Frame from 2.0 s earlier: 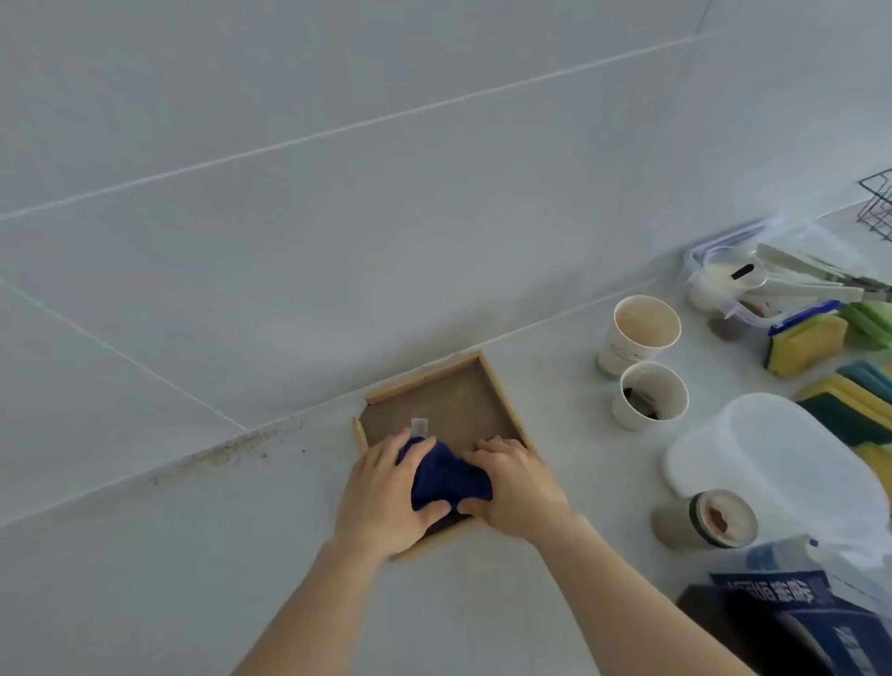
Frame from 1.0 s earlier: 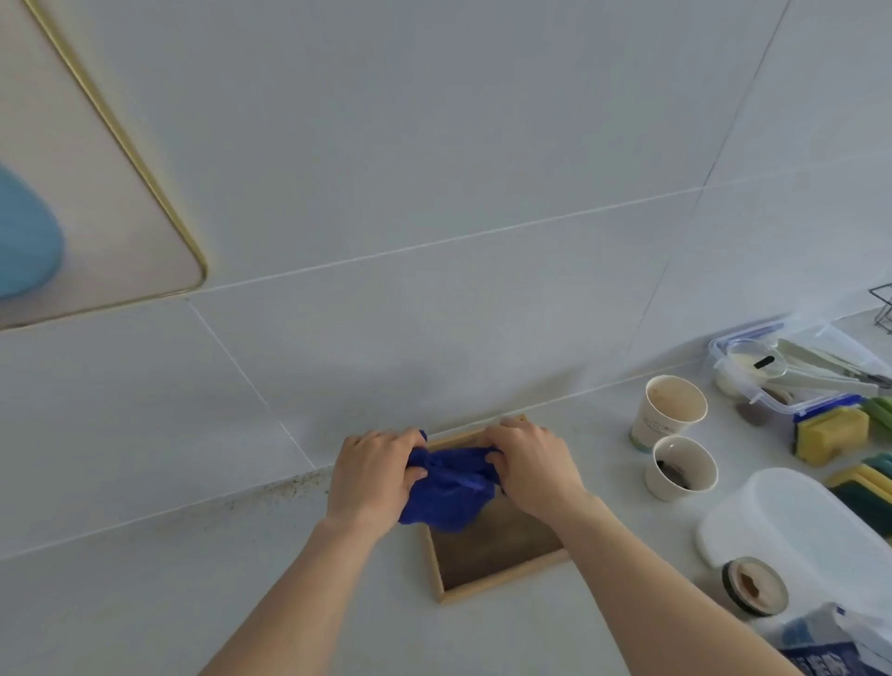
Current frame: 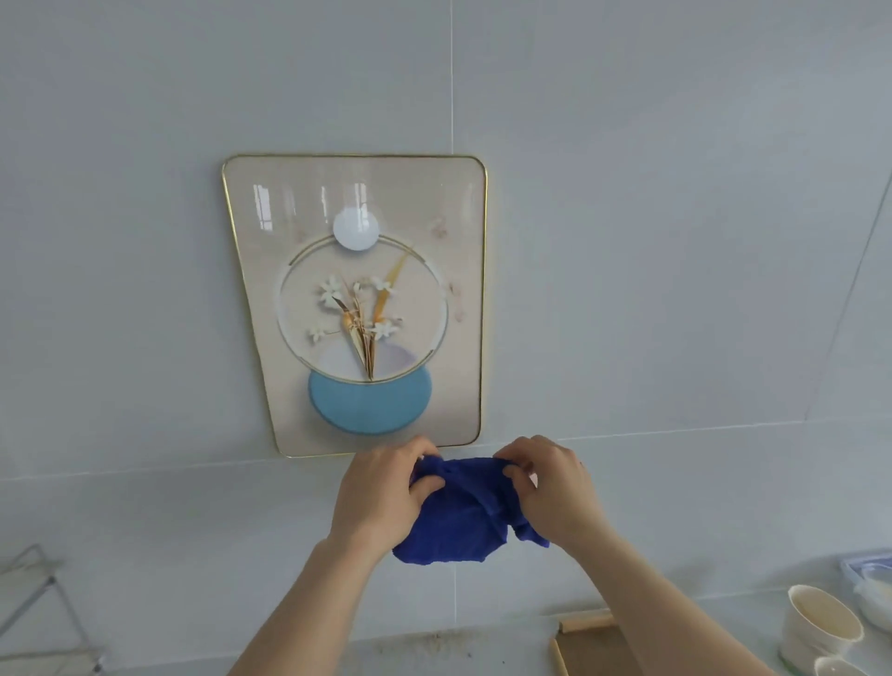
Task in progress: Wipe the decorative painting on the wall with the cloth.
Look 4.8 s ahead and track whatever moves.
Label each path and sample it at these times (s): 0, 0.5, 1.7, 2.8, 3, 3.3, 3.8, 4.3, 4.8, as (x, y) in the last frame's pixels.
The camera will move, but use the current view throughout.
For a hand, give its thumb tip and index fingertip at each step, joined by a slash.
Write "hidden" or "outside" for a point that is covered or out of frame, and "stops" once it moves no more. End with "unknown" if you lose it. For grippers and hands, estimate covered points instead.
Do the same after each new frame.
blue cloth: (460, 509) (448, 384) (442, 280) (501, 365) (470, 268) (430, 185) (430, 190) (439, 221) (451, 257)
left hand: (440, 468)/(439, 460) (435, 358)/(434, 352) (417, 299)/(395, 250) (411, 297)/(393, 248) stops
right hand: (521, 470)/(495, 468) (467, 323)/(438, 341) (430, 296)/(432, 265) (512, 358)/(500, 318) (481, 267)/(472, 222) (426, 201)/(428, 159) (421, 203)/(423, 173) (431, 242)/(429, 214) (457, 273)/(441, 249)

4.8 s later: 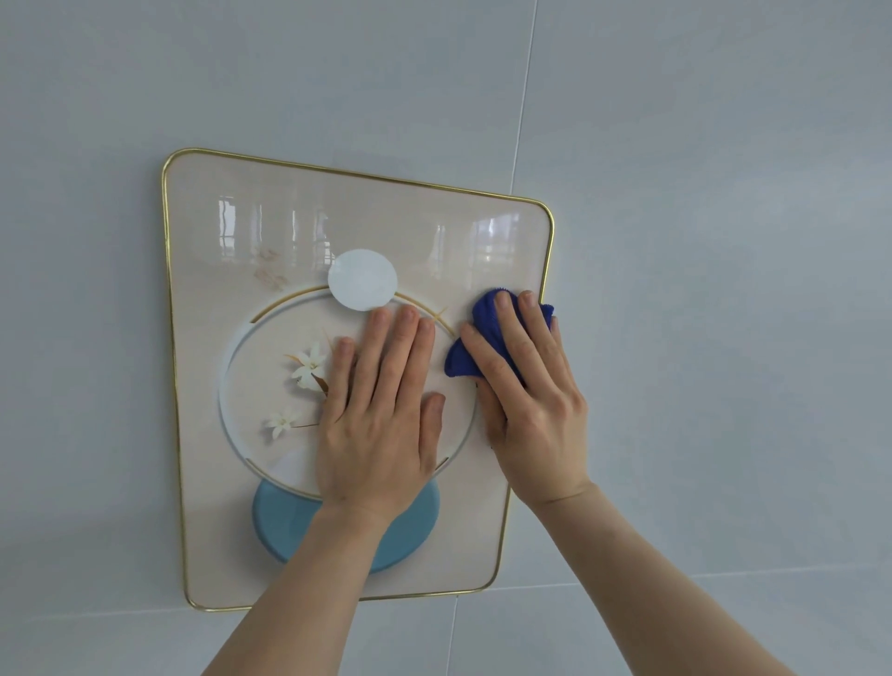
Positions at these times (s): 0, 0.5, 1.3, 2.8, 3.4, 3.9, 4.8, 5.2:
blue cloth: (492, 334) (508, 381) (560, 399) (267, 253) (290, 293) (348, 338) (465, 424) (579, 639)
left hand: (427, 387)/(412, 318) (426, 387)/(412, 318) (400, 388)/(396, 305) (291, 361)/(189, 237) (290, 358)/(185, 236) (288, 359)/(185, 234) (256, 356)/(182, 240) (254, 417)/(252, 341)
right hand: (496, 358)/(480, 323) (534, 401)/(498, 377) (569, 389)/(544, 334) (276, 280)/(245, 227) (291, 316)/(270, 271) (351, 358)/(330, 317) (511, 476)/(451, 424) (550, 565)/(534, 524)

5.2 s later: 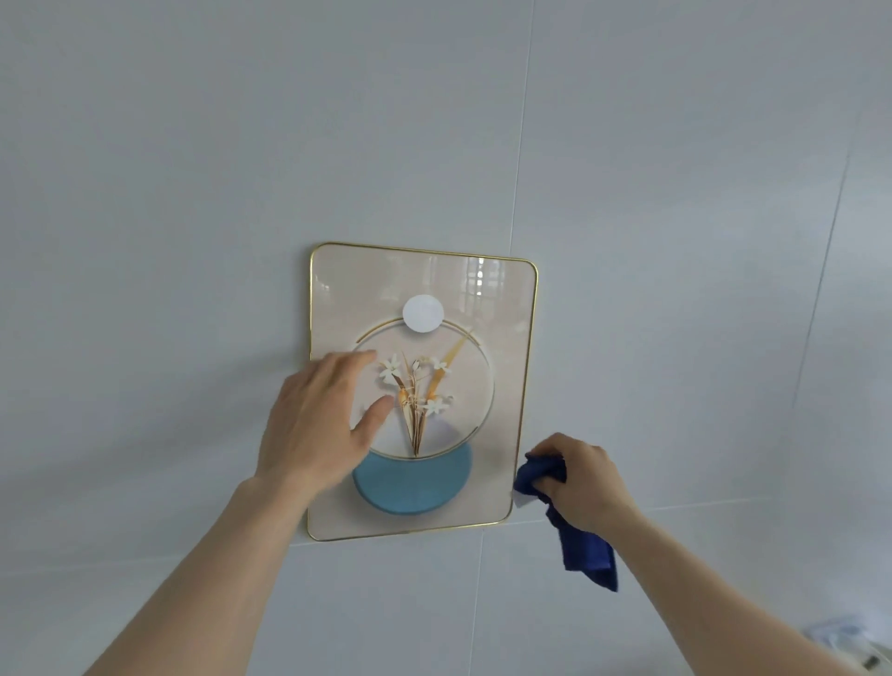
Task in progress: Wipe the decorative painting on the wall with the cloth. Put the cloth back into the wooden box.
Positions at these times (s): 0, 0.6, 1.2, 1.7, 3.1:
blue cloth: (569, 520) (482, 515) (495, 493) (586, 540) outside
left hand: (389, 392)/(373, 352) (448, 468)/(448, 436) (445, 459)/(426, 444) (550, 519)/(523, 510) outside
right hand: (549, 481)/(537, 460) (444, 446)/(464, 443) (530, 507)/(513, 479) (625, 539)/(605, 524) outside

